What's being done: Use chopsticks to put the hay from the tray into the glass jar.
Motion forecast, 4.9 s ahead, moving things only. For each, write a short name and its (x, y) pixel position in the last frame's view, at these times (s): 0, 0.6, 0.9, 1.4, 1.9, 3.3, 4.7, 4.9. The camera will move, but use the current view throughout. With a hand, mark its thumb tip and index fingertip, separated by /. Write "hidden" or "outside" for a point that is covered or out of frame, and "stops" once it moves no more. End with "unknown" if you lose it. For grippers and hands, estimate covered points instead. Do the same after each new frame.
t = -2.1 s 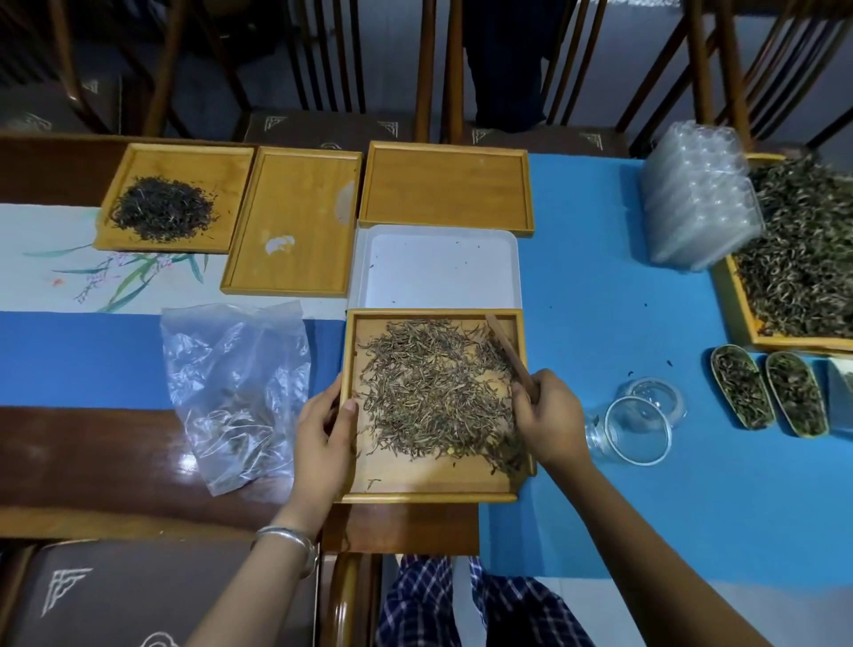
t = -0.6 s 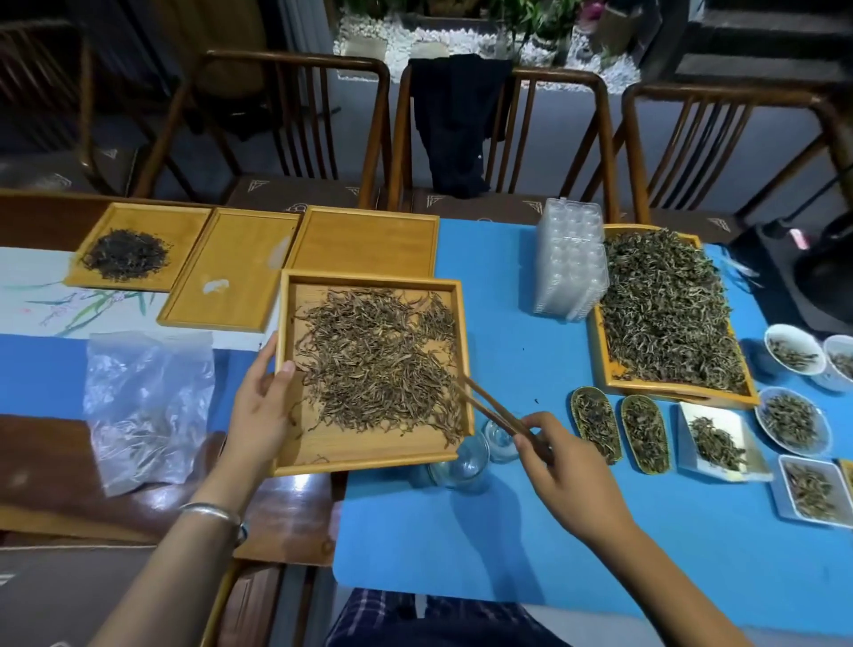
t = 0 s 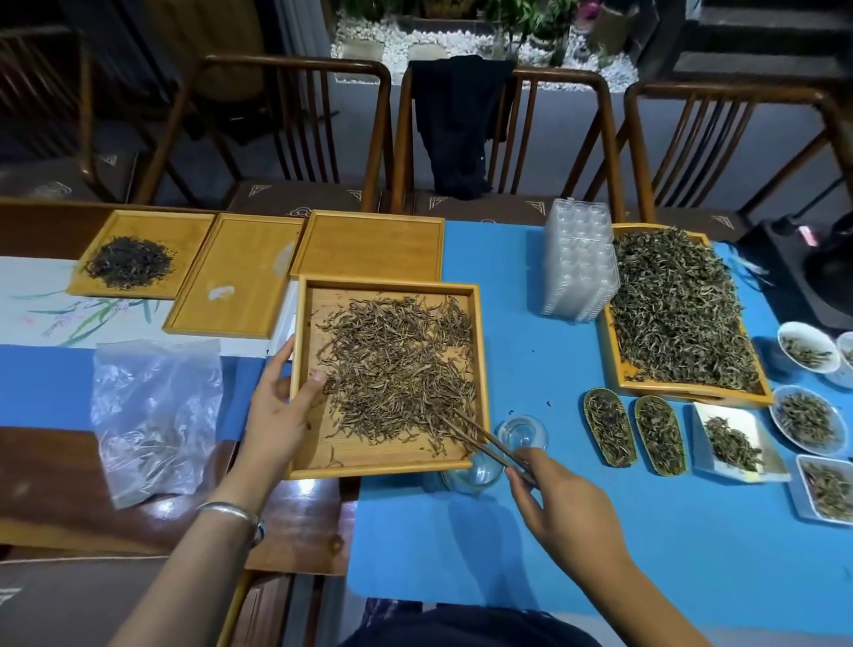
wooden chopstick-like tongs: (490, 448) (510, 474) (472, 435) (498, 474) (494, 439) (512, 487) (452, 457) (467, 463)
pile of hay-like brown tea leaves: (395, 368) (398, 371) (401, 372) (401, 375) (401, 376) (398, 378) (402, 377) (412, 378)
left hand: (325, 374)/(298, 339) (330, 369)/(299, 332) (334, 368)/(303, 330) (334, 372)/(302, 334) (339, 376)/(304, 335) (344, 384)/(302, 335) (332, 367)/(299, 326) (332, 364)/(302, 323)
right hand: (506, 475)/(510, 462) (523, 507)/(525, 489) (485, 457)/(487, 445) (514, 499)/(512, 483) (510, 465)/(509, 457) (527, 517)/(531, 520) (470, 479)/(469, 464) (485, 489)/(482, 469)

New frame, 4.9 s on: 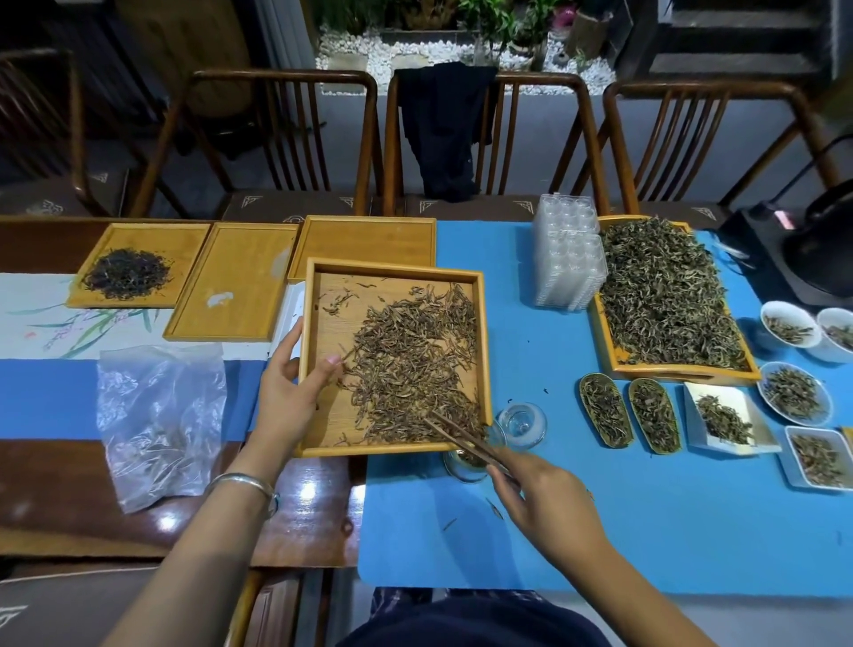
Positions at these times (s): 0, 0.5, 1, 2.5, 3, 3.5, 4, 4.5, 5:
wooden chopstick-like tongs: (471, 444) (508, 464) (442, 436) (502, 456) (526, 469) (501, 407) (509, 446) (526, 463) (495, 353)
pile of hay-like brown tea leaves: (413, 365) (419, 372) (422, 371) (434, 373) stops
right hand: (490, 467)/(485, 449) (522, 486)/(523, 487) (463, 457)/(459, 443) (522, 475)/(524, 479) (550, 499)/(554, 494) (514, 423)/(516, 425) (526, 470)/(524, 452) (550, 500)/(553, 490) (511, 373)/(515, 376)

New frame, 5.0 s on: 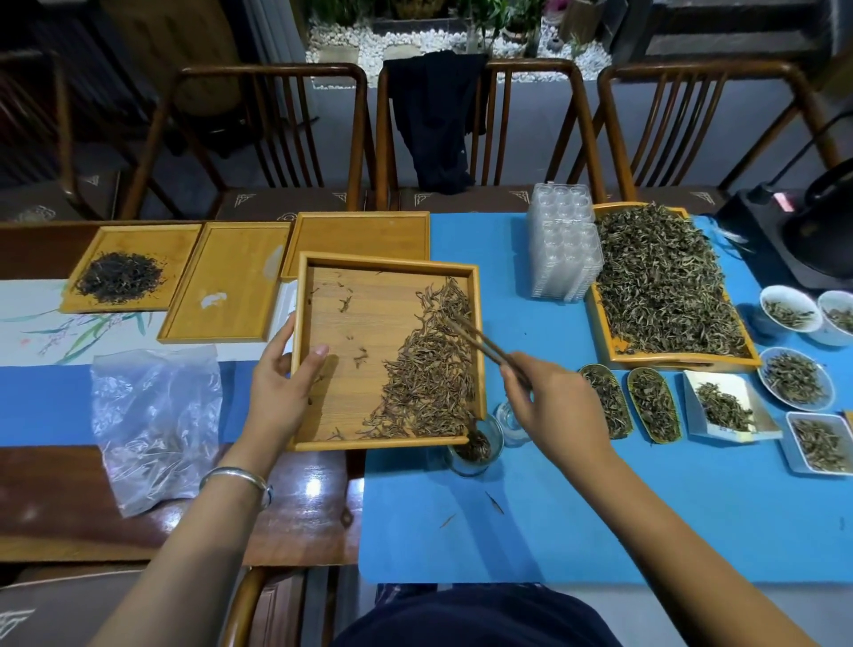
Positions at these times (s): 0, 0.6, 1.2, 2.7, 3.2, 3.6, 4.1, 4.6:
wooden chopstick-like tongs: (488, 348) (486, 330) (489, 373) (519, 467) (483, 445) (490, 449) (517, 468) (525, 470)
pile of hay-like brown tea leaves: (429, 374) (431, 379) (433, 394) (433, 401) stops
right hand: (504, 368)/(509, 370) (501, 345)/(510, 355) (502, 388)/(511, 398) (537, 501)/(542, 504) (506, 481)/(508, 469) (509, 480)/(511, 473) (533, 498)/(532, 490) (545, 499)/(547, 498)

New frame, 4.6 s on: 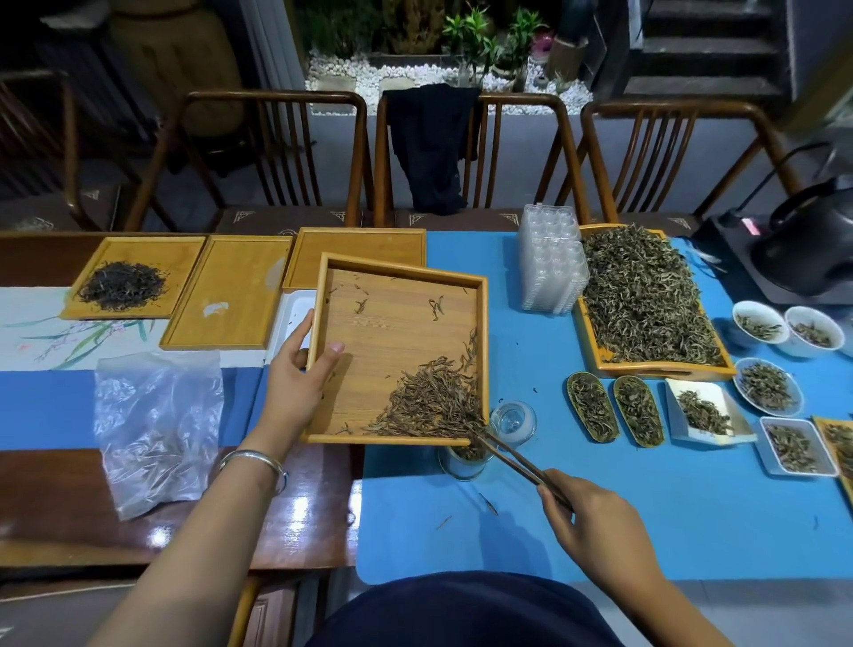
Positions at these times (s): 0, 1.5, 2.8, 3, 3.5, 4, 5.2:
square wooden tray with notched corner: (399, 352) (400, 344) (400, 336) stops
wooden chopstick-like tongs: (520, 464) (524, 456) (480, 428) (495, 439) (516, 454) (493, 412) (374, 411)
left hand: (339, 344)/(314, 312) (342, 336)/(316, 304) (338, 329)/(313, 295) (338, 331)/(313, 296) (340, 328)/(314, 292) (339, 328)/(314, 291) (320, 319)/(313, 298)
right hand: (540, 490)/(541, 490) (543, 485)/(546, 484) (496, 446)/(498, 443) (509, 455)/(511, 456) (534, 476)/(541, 484) (506, 428)/(507, 423) (395, 424)/(405, 422)

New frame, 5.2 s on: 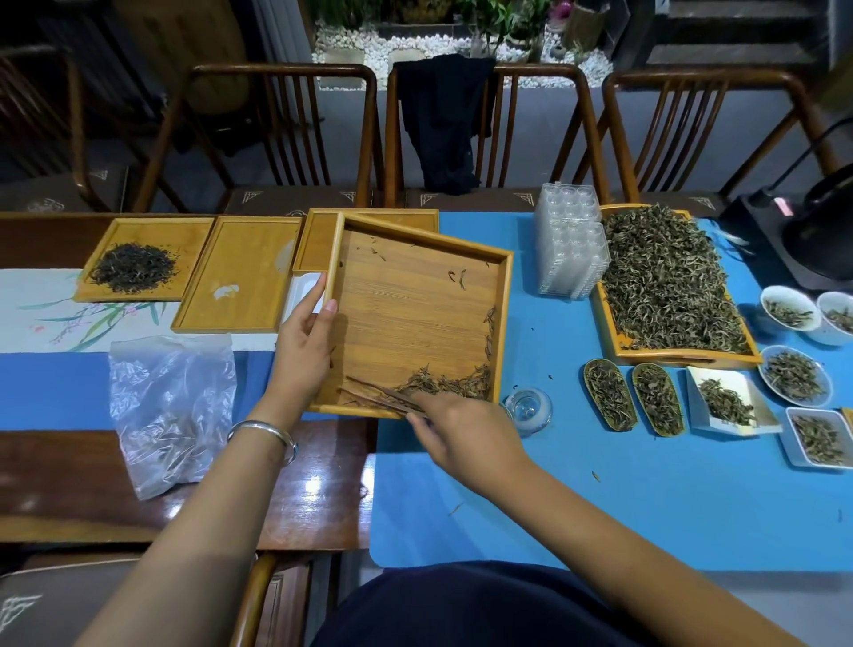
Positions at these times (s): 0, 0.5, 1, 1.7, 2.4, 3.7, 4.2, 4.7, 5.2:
wooden chopstick-like tongs: (388, 399) (436, 410) (496, 424) (517, 386) (393, 247) (509, 326) (501, 405) (509, 292) (504, 340)
pile of hay-like brown tea leaves: (450, 384) (448, 391) (476, 405) (487, 425) (485, 435) stops
right hand: (410, 413)/(420, 411) (465, 427)/(465, 420) (521, 444)/(516, 436) (534, 410)/(534, 400) (413, 259)/(420, 258) (522, 343)/(529, 363) (526, 433)/(525, 444) (533, 327)/(526, 320) (518, 375)/(512, 373)

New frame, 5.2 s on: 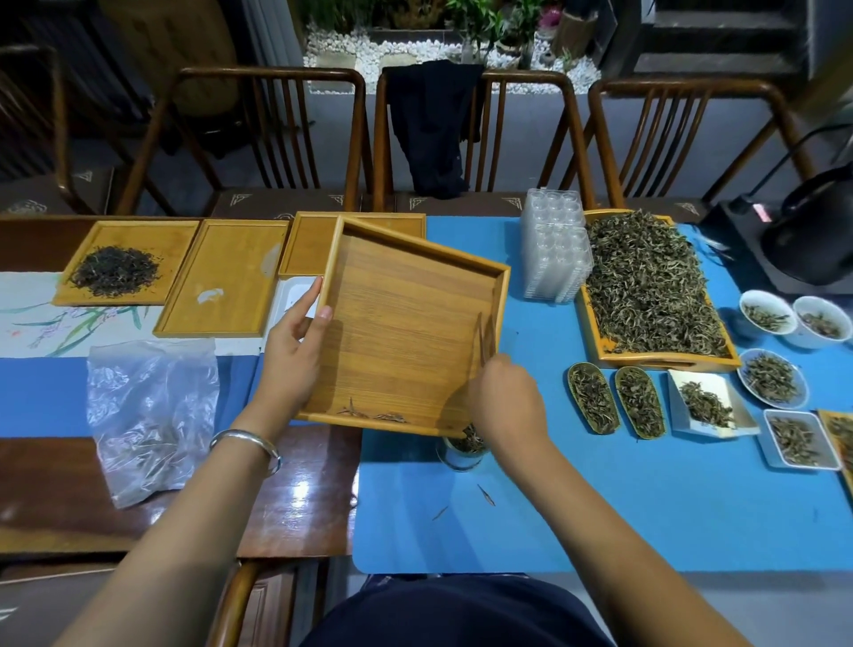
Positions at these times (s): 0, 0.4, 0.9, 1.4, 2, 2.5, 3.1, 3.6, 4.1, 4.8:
square wooden tray with notched corner: (405, 328) (403, 329) (406, 327) (403, 329) (407, 330) (408, 330) (396, 334) (366, 360) (285, 413) (309, 434)
wooden chopstick-like tongs: (486, 344) (479, 429) (404, 416) (399, 419) (510, 424) (378, 409) (534, 425) (490, 348) (376, 394) (384, 423)
left hand: (327, 308)/(320, 279) (322, 311)/(314, 284) (323, 309)/(316, 280) (319, 312)/(313, 283) (325, 309)/(318, 279) (325, 310)/(319, 281) (311, 315)/(304, 288) (265, 343)/(263, 329) (189, 400)/(197, 385) (245, 424)/(254, 411)
right hand: (500, 380)/(494, 377) (487, 451)/(499, 459) (431, 430)/(432, 424) (432, 422)/(419, 406) (535, 426)/(522, 404) (412, 408)/(400, 384) (562, 457)/(560, 437) (466, 368)/(474, 395) (372, 421)/(401, 440) (380, 447)/(401, 461)

